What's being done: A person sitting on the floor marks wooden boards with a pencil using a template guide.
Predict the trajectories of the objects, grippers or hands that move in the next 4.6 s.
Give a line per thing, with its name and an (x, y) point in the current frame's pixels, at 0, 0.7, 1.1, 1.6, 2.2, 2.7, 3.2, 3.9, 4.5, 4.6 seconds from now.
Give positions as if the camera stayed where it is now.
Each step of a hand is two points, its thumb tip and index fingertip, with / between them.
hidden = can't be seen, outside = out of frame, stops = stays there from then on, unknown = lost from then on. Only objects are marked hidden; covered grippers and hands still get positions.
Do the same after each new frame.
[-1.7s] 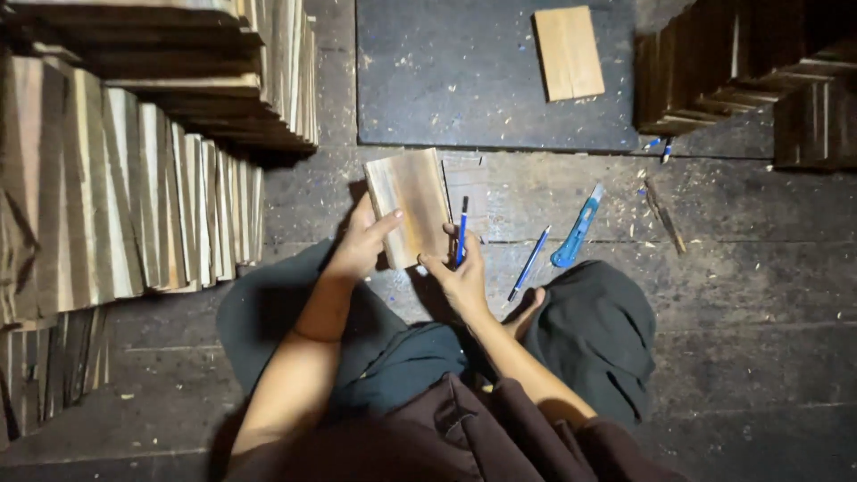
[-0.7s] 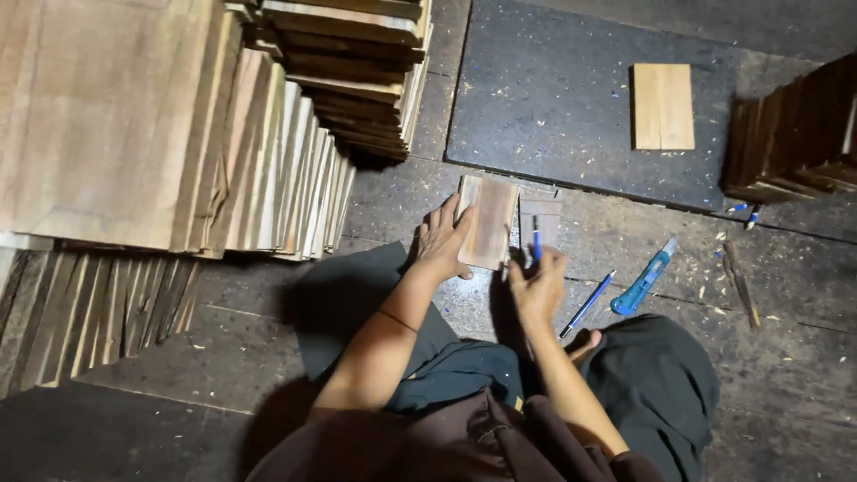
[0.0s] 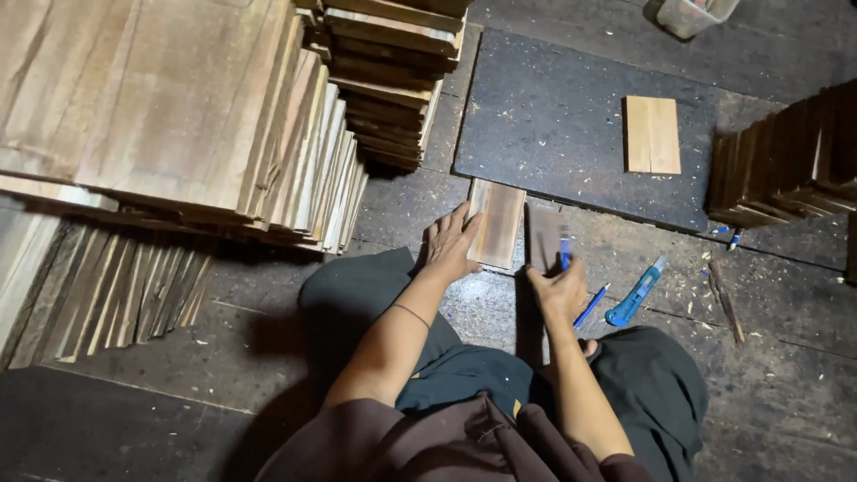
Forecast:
thin lined template guide: (544, 238) (498, 225) (498, 224) stops
blue pencil with black end: (565, 252) (513, 260) (510, 260) (510, 258) (512, 256) (575, 260) (555, 258) (550, 223) (550, 223) (541, 260)
left hand: (480, 272)/(479, 217) (479, 269)/(472, 216) (480, 271)/(476, 219) (470, 272)/(477, 215) (472, 268)/(479, 215) (489, 259)/(490, 227) stops
right hand: (531, 269)/(565, 257) (487, 274)/(513, 260) (494, 269)/(506, 258) (492, 266)/(506, 254) (490, 267)/(509, 253) (584, 249)/(566, 245) (542, 244)/(545, 238) (533, 213)/(533, 220) (531, 212)/(533, 218) (524, 242)/(528, 251)

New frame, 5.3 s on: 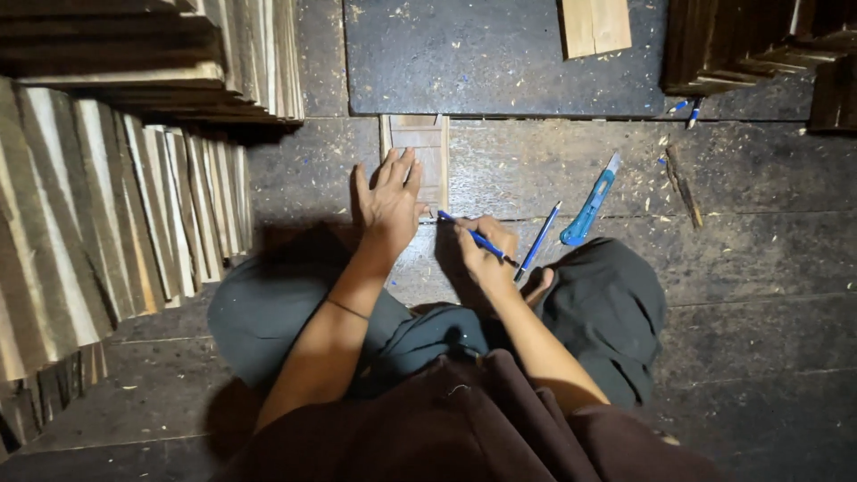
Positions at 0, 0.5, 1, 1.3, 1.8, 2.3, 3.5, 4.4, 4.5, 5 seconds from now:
blue pencil with black end: (478, 238) (487, 217) (487, 189) (504, 229) (499, 133) (486, 169) (399, 207) (395, 201) (395, 200) (397, 216)
left hand: (427, 209)/(419, 167) (426, 208)/(418, 167) (424, 210)/(419, 169) (424, 205)/(420, 166) (425, 208)/(420, 168) (424, 207)/(421, 166) (401, 123)/(434, 72) (398, 123)/(438, 34) (412, 136)/(439, 34) (410, 134)/(439, 37)
right hand: (457, 219)/(464, 231) (460, 200)/(467, 203) (462, 171)/(472, 174) (479, 224)/(482, 231) (466, 129)/(475, 143) (468, 155)/(462, 173) (400, 203)/(391, 180) (390, 172)/(389, 154) (392, 205)/(393, 190) (395, 220)/(393, 191)

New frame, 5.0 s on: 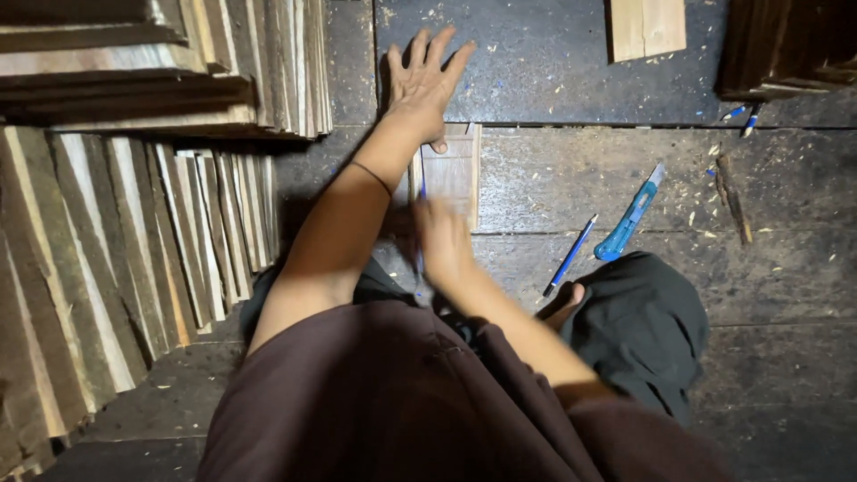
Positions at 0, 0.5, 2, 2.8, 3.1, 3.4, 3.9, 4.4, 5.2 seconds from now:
blue pencil with black end: (422, 228) (433, 268) (525, 176) (472, 125) (475, 129) (473, 123) (478, 101) (468, 109) (480, 103)
left hand: (438, 144)/(472, 42) (443, 144)/(466, 39) (447, 209)/(446, 171) (448, 215)/(443, 172) stops
right hand: (419, 231)/(418, 202) (429, 256)/(427, 240) (493, 161)/(501, 161) (440, 121)/(444, 119) (441, 122)/(443, 125) (442, 120)/(445, 122) (446, 112)/(452, 114) (465, 123)/(462, 108) (444, 112)/(449, 111)

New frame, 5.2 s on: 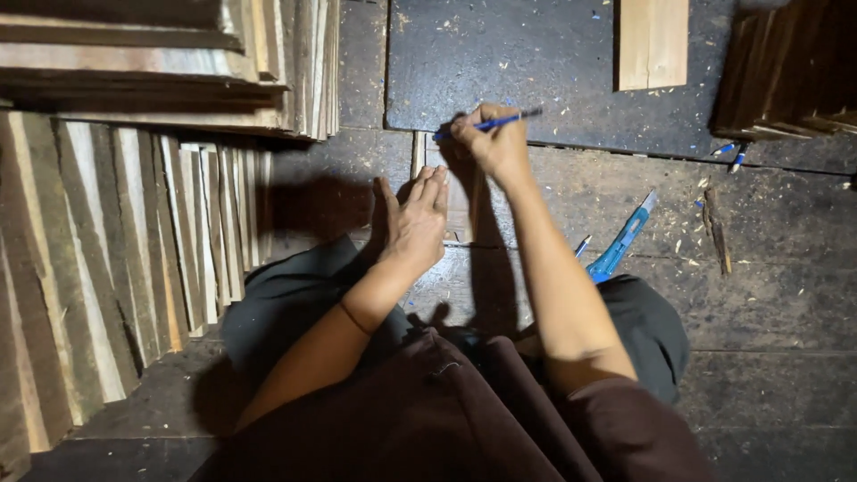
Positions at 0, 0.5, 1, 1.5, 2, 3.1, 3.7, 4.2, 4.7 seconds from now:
thin lined template guide: (447, 187) (448, 188) (458, 197) (456, 224) (448, 191) stops
blue pencil with black end: (489, 125) (485, 120) (455, 226) (475, 250) (469, 245) (484, 224) (478, 240) stops
left hand: (445, 236)/(444, 187) (445, 230)/(446, 184) (451, 229)/(450, 195) (445, 253)/(435, 203) (445, 234)/(433, 188) (429, 200)/(428, 172) (431, 182)/(435, 136) stops
right hand: (452, 130)/(457, 130) (475, 134)/(476, 126) (458, 231)/(455, 206) (448, 273)/(482, 228) (451, 247)/(472, 210) (469, 228)/(486, 208) (453, 247)/(475, 221) stops

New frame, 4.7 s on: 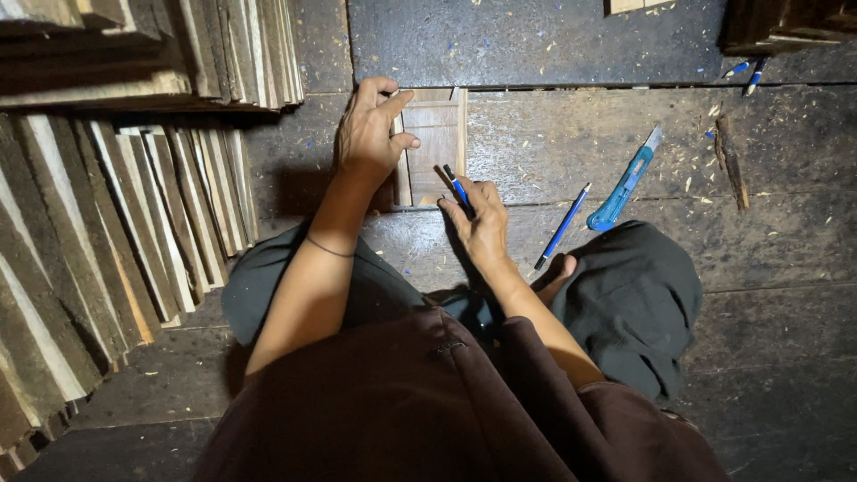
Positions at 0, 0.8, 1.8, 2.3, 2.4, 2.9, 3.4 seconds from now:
blue pencil with black end: (462, 194) (500, 201) (448, 262) (452, 253) (458, 247) (456, 260) (401, 207)
left hand: (416, 140)/(408, 91) (426, 146)/(426, 106) (432, 159)/(401, 74) (428, 158)/(403, 74) (426, 158)/(404, 74) (403, 125)/(452, 46) (415, 113)/(497, 37)
right hand: (444, 203)/(459, 173) (484, 192)/(472, 196) (429, 247)/(438, 255) (443, 230)/(445, 238) (452, 234)/(452, 246) (440, 243)/(444, 237) (404, 168)/(407, 181)

